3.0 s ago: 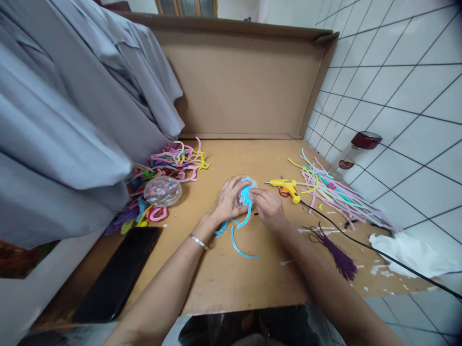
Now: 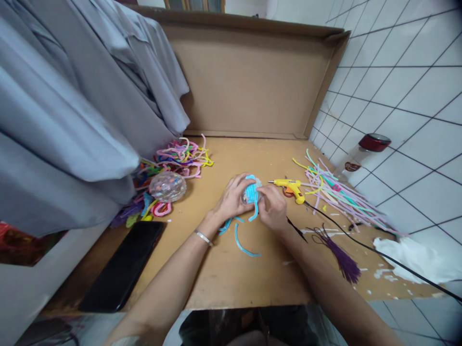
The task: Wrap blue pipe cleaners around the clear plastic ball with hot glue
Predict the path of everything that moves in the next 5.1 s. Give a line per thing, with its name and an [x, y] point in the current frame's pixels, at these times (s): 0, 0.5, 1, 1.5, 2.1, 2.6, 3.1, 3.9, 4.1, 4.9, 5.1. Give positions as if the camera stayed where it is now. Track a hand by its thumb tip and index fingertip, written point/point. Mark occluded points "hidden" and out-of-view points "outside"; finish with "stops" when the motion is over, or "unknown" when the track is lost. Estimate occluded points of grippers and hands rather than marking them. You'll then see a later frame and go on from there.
right hand: [262, 199]/[255, 192] [253, 196]/[257, 200] [257, 195]/[258, 204] [257, 193]/[259, 204] [257, 194]/[258, 204] [263, 190]/[257, 190] [262, 195]/[250, 190] stops

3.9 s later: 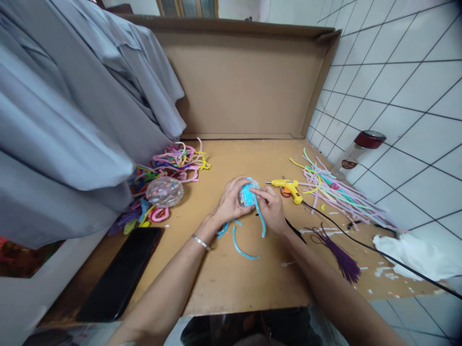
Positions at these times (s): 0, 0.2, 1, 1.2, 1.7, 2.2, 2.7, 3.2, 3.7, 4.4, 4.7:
right hand: [258, 195]/[247, 191] [257, 194]/[247, 190] [256, 194]/[247, 190] [257, 194]/[247, 190] [257, 194]/[248, 190] [256, 194]/[248, 188] [256, 195]/[251, 185] [262, 190]/[258, 193] [259, 193]/[257, 191] [256, 195]/[258, 199] [256, 195]/[258, 198]

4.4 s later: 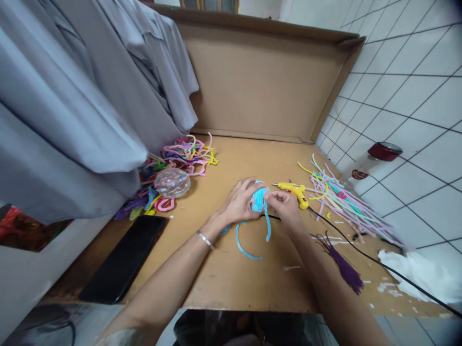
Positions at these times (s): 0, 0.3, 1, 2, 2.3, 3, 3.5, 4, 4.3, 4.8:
right hand: [264, 196]/[265, 200] [264, 196]/[265, 199] [268, 192]/[266, 192] [263, 195]/[257, 190] [265, 199]/[254, 192] [265, 200]/[253, 190] [270, 197]/[258, 189] stops

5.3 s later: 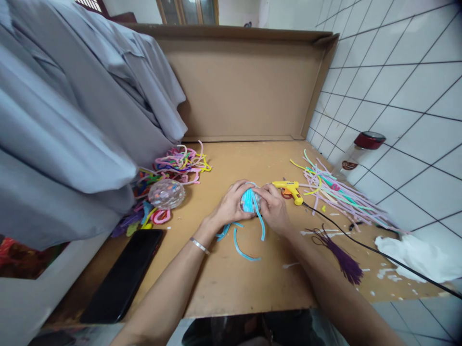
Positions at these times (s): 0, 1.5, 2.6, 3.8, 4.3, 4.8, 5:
blue pipe cleaner: [257, 209] [260, 212] [256, 197] [256, 206] [249, 205] [256, 205] [253, 213]
right hand: [263, 198]/[250, 191] [262, 200]/[262, 202] [257, 197]/[255, 189] [251, 203]/[246, 200] [248, 208]/[243, 198] [262, 207]/[245, 189] [263, 208]/[246, 194]

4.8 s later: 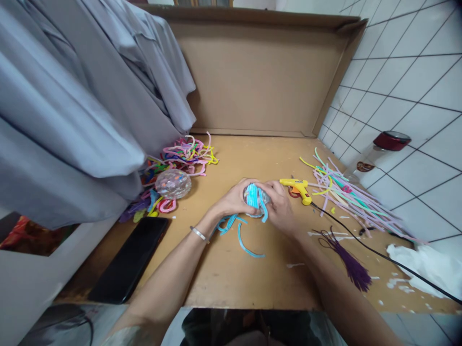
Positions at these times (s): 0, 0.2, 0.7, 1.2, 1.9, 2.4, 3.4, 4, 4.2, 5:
right hand: [269, 204]/[253, 185] [270, 205]/[253, 190] [268, 200]/[251, 193] [263, 195]/[259, 183] [260, 197]/[256, 188] [259, 198]/[254, 189] [269, 193]/[259, 186] [269, 194]/[263, 179] [269, 195]/[262, 183] [266, 192]/[258, 185]

